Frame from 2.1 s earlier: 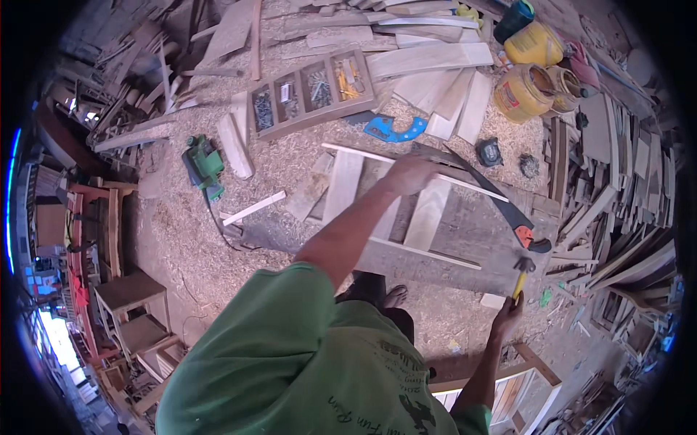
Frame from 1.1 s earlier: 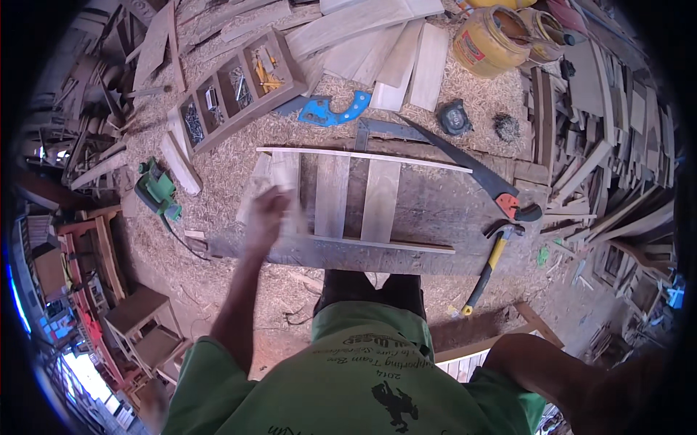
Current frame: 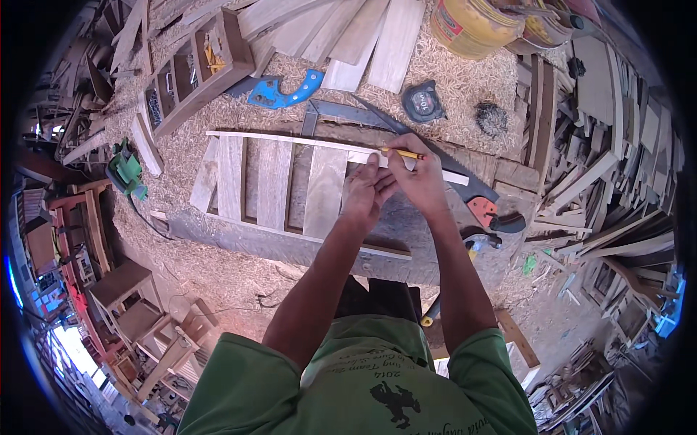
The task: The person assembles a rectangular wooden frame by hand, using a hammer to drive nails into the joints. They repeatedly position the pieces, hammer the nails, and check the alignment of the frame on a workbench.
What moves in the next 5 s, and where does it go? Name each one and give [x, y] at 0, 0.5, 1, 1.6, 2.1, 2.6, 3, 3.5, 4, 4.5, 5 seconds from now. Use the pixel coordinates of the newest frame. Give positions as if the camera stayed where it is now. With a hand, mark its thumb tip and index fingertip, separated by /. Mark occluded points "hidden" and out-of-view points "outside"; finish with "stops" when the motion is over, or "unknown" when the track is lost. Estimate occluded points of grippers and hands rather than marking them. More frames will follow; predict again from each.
thin pale wooden strip: [408, 166] [408, 166] [410, 166] [411, 166] [398, 236] [392, 251] [389, 258] [391, 249] [392, 247] [388, 247] [362, 192]
yellow pencil: [404, 153] [399, 156] [398, 154] [397, 151] [414, 242] [402, 246] [392, 255] [371, 258] [369, 258] [366, 265] [372, 298]
left hand: [374, 156]/[386, 160] [353, 149]/[381, 160] [352, 147]/[382, 161] [354, 146]/[384, 161] [351, 211]/[359, 230] [349, 229]/[353, 226] [351, 230]/[350, 227] [351, 231]/[350, 228] [350, 232]/[350, 227] [350, 234]/[350, 226] [318, 215]/[322, 210]
right hand: [394, 153]/[393, 149] [390, 158]/[390, 153] [387, 158]/[387, 153] [393, 157]/[391, 147] [413, 250]/[406, 226] [401, 255]/[393, 238] [383, 258]/[385, 245] [366, 256]/[367, 250] [363, 255]/[363, 247] [361, 260]/[361, 251] [364, 297]/[367, 285]

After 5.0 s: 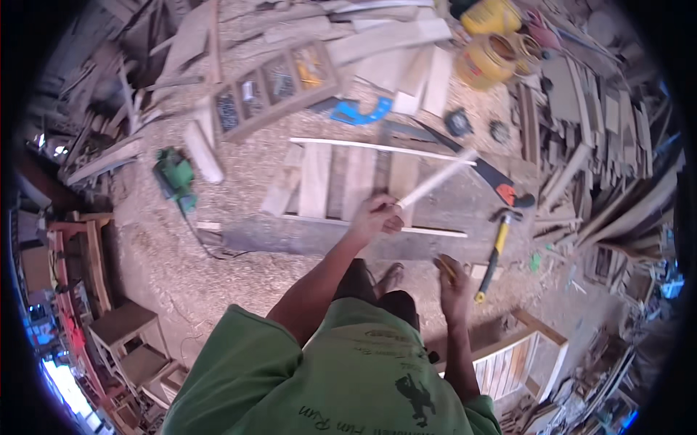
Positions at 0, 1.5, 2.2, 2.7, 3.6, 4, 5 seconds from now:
ladder-like wooden frame: [376, 187] [376, 187] [380, 192] [380, 193] [397, 185] [393, 201] [399, 193]
thin pale wooden strip: [433, 181] [231, 177] stops
short flat wooden slat: [282, 182] [401, 189] [441, 200] [441, 200] [488, 250] [470, 216] [463, 201]
left hand: [393, 208]/[393, 206] [397, 215]/[388, 205] [392, 159]/[384, 145] [368, 158]/[368, 135] [377, 175]/[381, 156] [380, 202]/[377, 187] [458, 200]/[454, 182]

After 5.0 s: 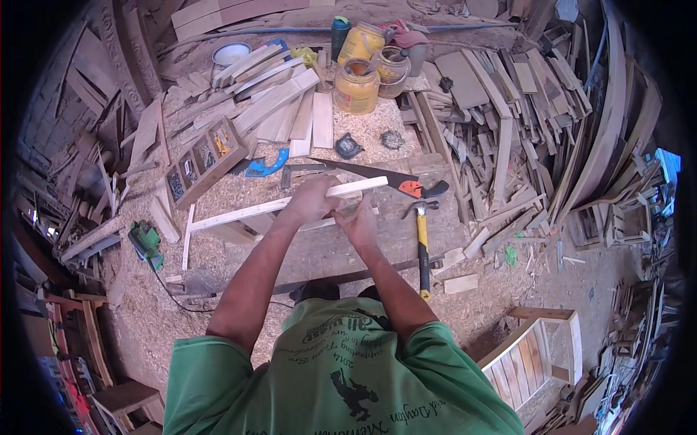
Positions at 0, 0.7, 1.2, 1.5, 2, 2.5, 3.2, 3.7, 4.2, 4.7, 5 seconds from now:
claw hammer with yellow and black handle: [423, 246] [423, 246] [423, 246] [423, 246] [423, 249] [405, 248] [381, 242] [390, 250] [392, 214] [396, 232] [397, 230]
ladder-like wooden frame: [292, 213] [291, 219] [290, 217] [290, 216] [292, 214] [293, 215] [290, 215] [291, 216] [286, 221] stops
left hand: [342, 204]/[339, 192] [331, 206]/[335, 193] [328, 203]/[332, 193] [334, 202]/[332, 193] [336, 201]/[333, 192] [331, 206]/[329, 194] [329, 205]/[328, 195] [337, 208]/[335, 196] [346, 210]/[342, 198] [193, 175]/[196, 173] [181, 184]/[182, 184]
right hand: [334, 213]/[357, 195] [333, 215]/[359, 194] [333, 214]/[357, 195] [345, 220]/[367, 195] [419, 245]/[429, 234] [390, 227]/[395, 230] [364, 226]/[372, 222] [379, 228]/[385, 234] [384, 186]/[393, 181] [393, 199]/[403, 199] [392, 199]/[403, 196]

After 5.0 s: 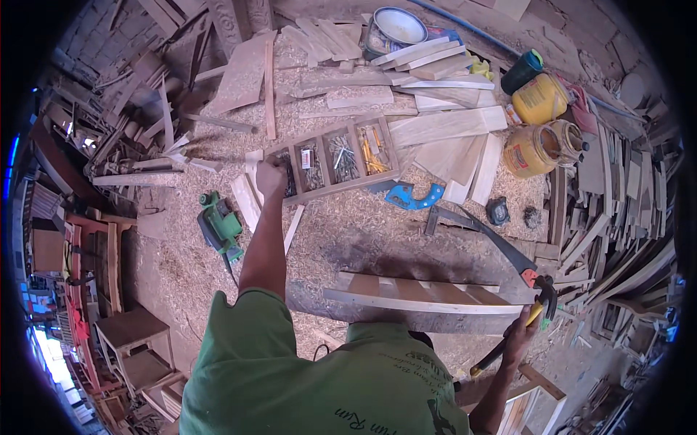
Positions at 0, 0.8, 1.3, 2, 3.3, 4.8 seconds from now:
claw hammer with yellow and black handle: [518, 333] [517, 326] [520, 330] [520, 325] [543, 378] [521, 323]
ladder-like wooden frame: [423, 296] [423, 296] [423, 296] [426, 273] [426, 274] [424, 264]
small metal nail: hidden [278, 167] [473, 286] [493, 284] [501, 288] [499, 278]
left hand: [281, 165]/[281, 163] [293, 166]/[296, 163] [477, 290]/[478, 285] [493, 285]/[495, 282] [496, 291]/[501, 288] [490, 286]/[487, 273]
right hand: [528, 307]/[531, 299] [523, 299]/[518, 302] [521, 293]/[520, 291] [520, 282]/[523, 280] [532, 342]/[553, 325] [508, 287]/[520, 275]

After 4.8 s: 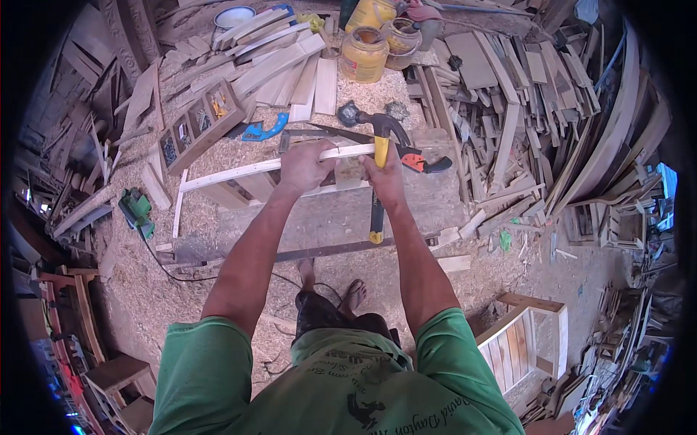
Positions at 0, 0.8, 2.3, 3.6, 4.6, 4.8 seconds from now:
claw hammer with yellow and black handle: [379, 177] [382, 178] [384, 181] [416, 191] [398, 195] [408, 182]
left hand: [337, 162]/[331, 153] [335, 169]/[335, 154] [345, 171]/[341, 161] [345, 173]/[342, 157] [351, 175]/[346, 153] [357, 169]/[355, 156]
right hand: [360, 157]/[371, 143] [362, 158]/[373, 145] [374, 172]/[372, 140] [397, 192]/[404, 174] [380, 180]/[399, 158] [395, 152]/[400, 157]

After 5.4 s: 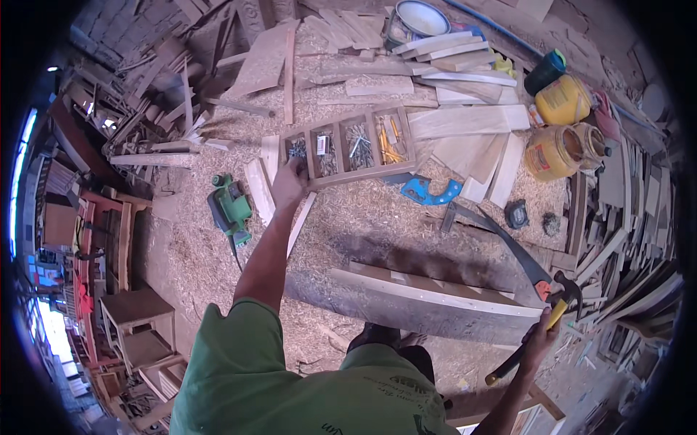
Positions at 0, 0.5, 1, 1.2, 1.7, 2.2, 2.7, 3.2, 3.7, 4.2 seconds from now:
claw hammer with yellow and black handle: [538, 332] [536, 333] [537, 332] [537, 332] [536, 330] [530, 322] [524, 313] [542, 354] [548, 360] [540, 355]
ladder-like wooden frame: [433, 290] [433, 290] [433, 290] [433, 290] [433, 290] [433, 290] [445, 277] stops
small metal nail: hidden hidden [280, 148] [284, 143] [372, 189] [525, 285] [519, 289] [524, 287] stops
left hand: [303, 170]/[301, 168] [303, 165]/[304, 162] [284, 149]/[286, 148] [285, 148]/[288, 142] [285, 151]/[286, 148] [515, 292]/[521, 280] [520, 290]/[520, 286] [523, 291]/[522, 287] [526, 299]/[525, 291] [525, 298]/[524, 291]
right hand: [549, 309]/[546, 308] [550, 307]/[545, 308] [547, 309]/[544, 304] [546, 308]/[544, 303] [545, 305]/[543, 300] [542, 295]/[538, 299] [534, 287]/[534, 287] [549, 339]/[570, 320] [546, 353]/[567, 333] [541, 349]/[561, 328]

